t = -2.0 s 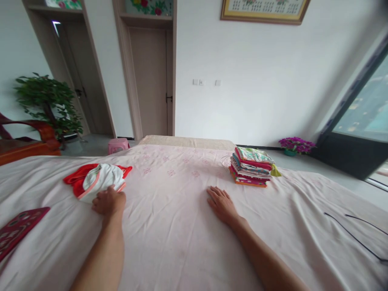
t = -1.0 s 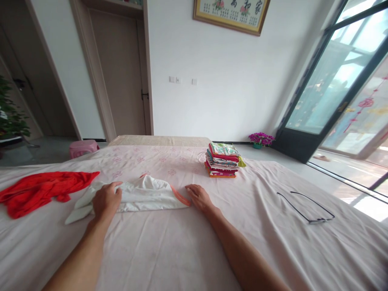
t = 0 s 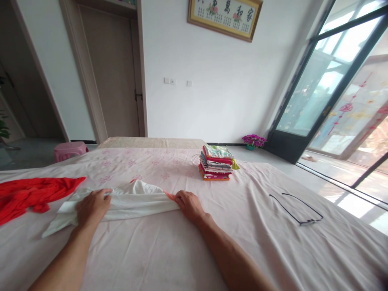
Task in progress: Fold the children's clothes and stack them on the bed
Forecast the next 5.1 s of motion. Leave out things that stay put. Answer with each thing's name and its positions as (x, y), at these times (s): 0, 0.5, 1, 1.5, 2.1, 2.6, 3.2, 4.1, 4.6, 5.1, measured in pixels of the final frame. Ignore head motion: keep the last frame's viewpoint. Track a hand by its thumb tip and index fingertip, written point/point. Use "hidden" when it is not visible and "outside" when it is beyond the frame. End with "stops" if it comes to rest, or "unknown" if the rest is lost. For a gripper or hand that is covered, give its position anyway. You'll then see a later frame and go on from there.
white child's tank top with orange trim: (122, 203) (123, 203) (124, 203) (152, 199) (150, 200) (161, 198) (154, 215) (157, 189) (161, 197) (163, 193)
left hand: (107, 195)/(110, 191) (110, 194)/(113, 191) (111, 193)/(114, 190) (132, 193)/(135, 192) (116, 192)/(115, 191) (129, 186)/(130, 184) (128, 206)/(129, 202) (109, 183)/(109, 181) (135, 214)/(136, 210) (125, 194)/(125, 191)
right hand: (176, 199)/(175, 201) (176, 198)/(174, 200) (180, 198)/(175, 199) (201, 187)/(198, 186) (186, 192)/(184, 187) (203, 183)/(200, 182) (187, 193)/(184, 190) (202, 178)/(201, 179) (200, 178)/(197, 179) (199, 182)/(195, 177)

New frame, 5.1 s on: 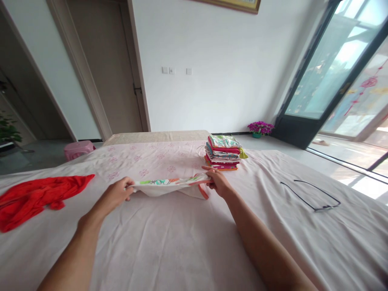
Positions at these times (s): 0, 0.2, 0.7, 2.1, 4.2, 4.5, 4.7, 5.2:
white child's tank top with orange trim: (171, 187) (157, 176) (160, 178) (152, 204) (150, 192) (147, 194) (149, 195) (156, 192)
left hand: (133, 189)/(133, 186) (105, 163)/(102, 162) (129, 175)/(126, 164) (119, 194)/(119, 186) (97, 224)/(97, 226) (93, 230)/(90, 228) (132, 195)/(131, 197) (152, 192)/(150, 182)
right hand: (206, 174)/(202, 168) (208, 164)/(206, 163) (192, 169)/(190, 159) (197, 175)/(196, 172) (204, 199)/(202, 204) (204, 202)/(208, 207) (185, 183)/(183, 188) (174, 189)/(176, 178)

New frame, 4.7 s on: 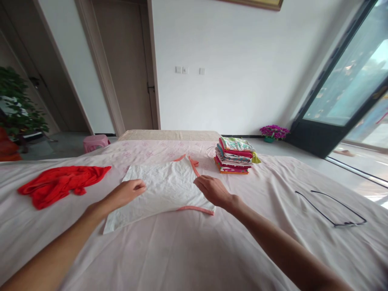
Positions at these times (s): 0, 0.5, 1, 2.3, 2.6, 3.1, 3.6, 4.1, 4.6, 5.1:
left hand: (146, 189)/(145, 191) (163, 188)/(161, 178) (136, 174)/(133, 172) (147, 173)/(147, 167) (148, 174)/(146, 167) (148, 174)/(146, 167) (148, 174)/(145, 167) (137, 182)/(134, 177) (153, 202)/(152, 188) (130, 204)/(128, 192)
right hand: (197, 183)/(194, 187) (183, 188)/(186, 176) unknown

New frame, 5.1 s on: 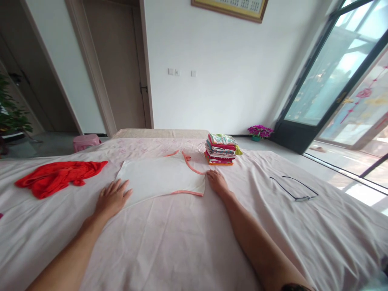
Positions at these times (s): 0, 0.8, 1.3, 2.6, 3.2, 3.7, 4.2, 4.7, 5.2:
left hand: (129, 190)/(127, 182) (201, 194)/(202, 194) (199, 194)/(203, 194) (203, 196)/(207, 197) (208, 202)/(210, 202) (204, 197)/(207, 193) (202, 196)/(205, 196) (209, 201)/(211, 202) (200, 195)/(201, 196)
right hand: (209, 175)/(206, 173) (205, 176)/(205, 175) (204, 171)/(204, 172) (201, 171)/(201, 170) (199, 174)/(199, 167) (203, 170)/(201, 168) (205, 175)/(204, 174) (199, 174)/(199, 166) (203, 175)/(206, 175)

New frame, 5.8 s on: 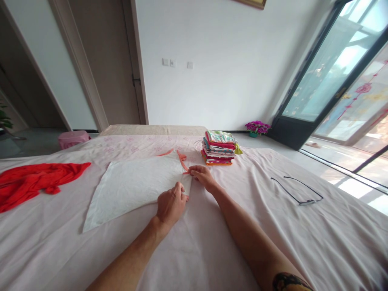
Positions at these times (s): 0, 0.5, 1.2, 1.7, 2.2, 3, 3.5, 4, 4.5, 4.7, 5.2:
white child's tank top with orange trim: (143, 181) (142, 179) (140, 181) (143, 174) (145, 173) (144, 174) (143, 174) (145, 174) (143, 174) (145, 173) (149, 189)
left hand: (181, 193)/(183, 191) (152, 197)/(151, 199) (91, 216)/(96, 217) (104, 182)/(105, 180) (104, 179)/(106, 175) (102, 183)/(103, 179) (106, 182)/(109, 175) (106, 179)/(108, 175) (99, 196)/(114, 193) (97, 194)/(109, 192) (128, 185)/(132, 183)
right hand: (192, 171)/(189, 171) (191, 186)/(185, 186) (185, 192)/(184, 193) (181, 168)/(182, 170) (180, 167)/(183, 169) (182, 169)/(185, 172) (181, 168)/(183, 168) (191, 160)/(191, 160) (189, 179)/(181, 178) (190, 177)/(183, 178) (170, 180)/(167, 176)

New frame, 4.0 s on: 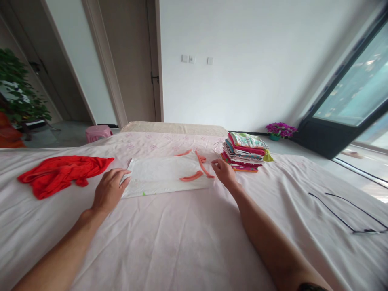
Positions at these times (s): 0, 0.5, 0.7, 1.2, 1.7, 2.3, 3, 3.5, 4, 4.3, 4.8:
white child's tank top with orange trim: (165, 175) (164, 175) (166, 175) (170, 193) (170, 193) (172, 193) (172, 193) (171, 193) (168, 193) (167, 194) (167, 199)
left hand: (129, 178)/(130, 173) (123, 194)/(135, 192) (120, 192)/(131, 192) (151, 188)/(154, 184) (149, 179)/(146, 169) (149, 179)/(146, 169) (149, 178)/(147, 169) (146, 177)/(146, 169) (134, 171)/(137, 167) (129, 174)/(132, 172) (120, 192)/(125, 191)
right hand: (214, 165)/(213, 164) (212, 185)/(202, 183) (214, 184)/(205, 184) (194, 187)/(190, 180) (192, 177)/(194, 166) (202, 161)/(200, 157) (199, 162)/(196, 161) (200, 163)/(197, 160) (199, 165)/(197, 164) (205, 169)/(200, 169) (212, 181)/(206, 182)

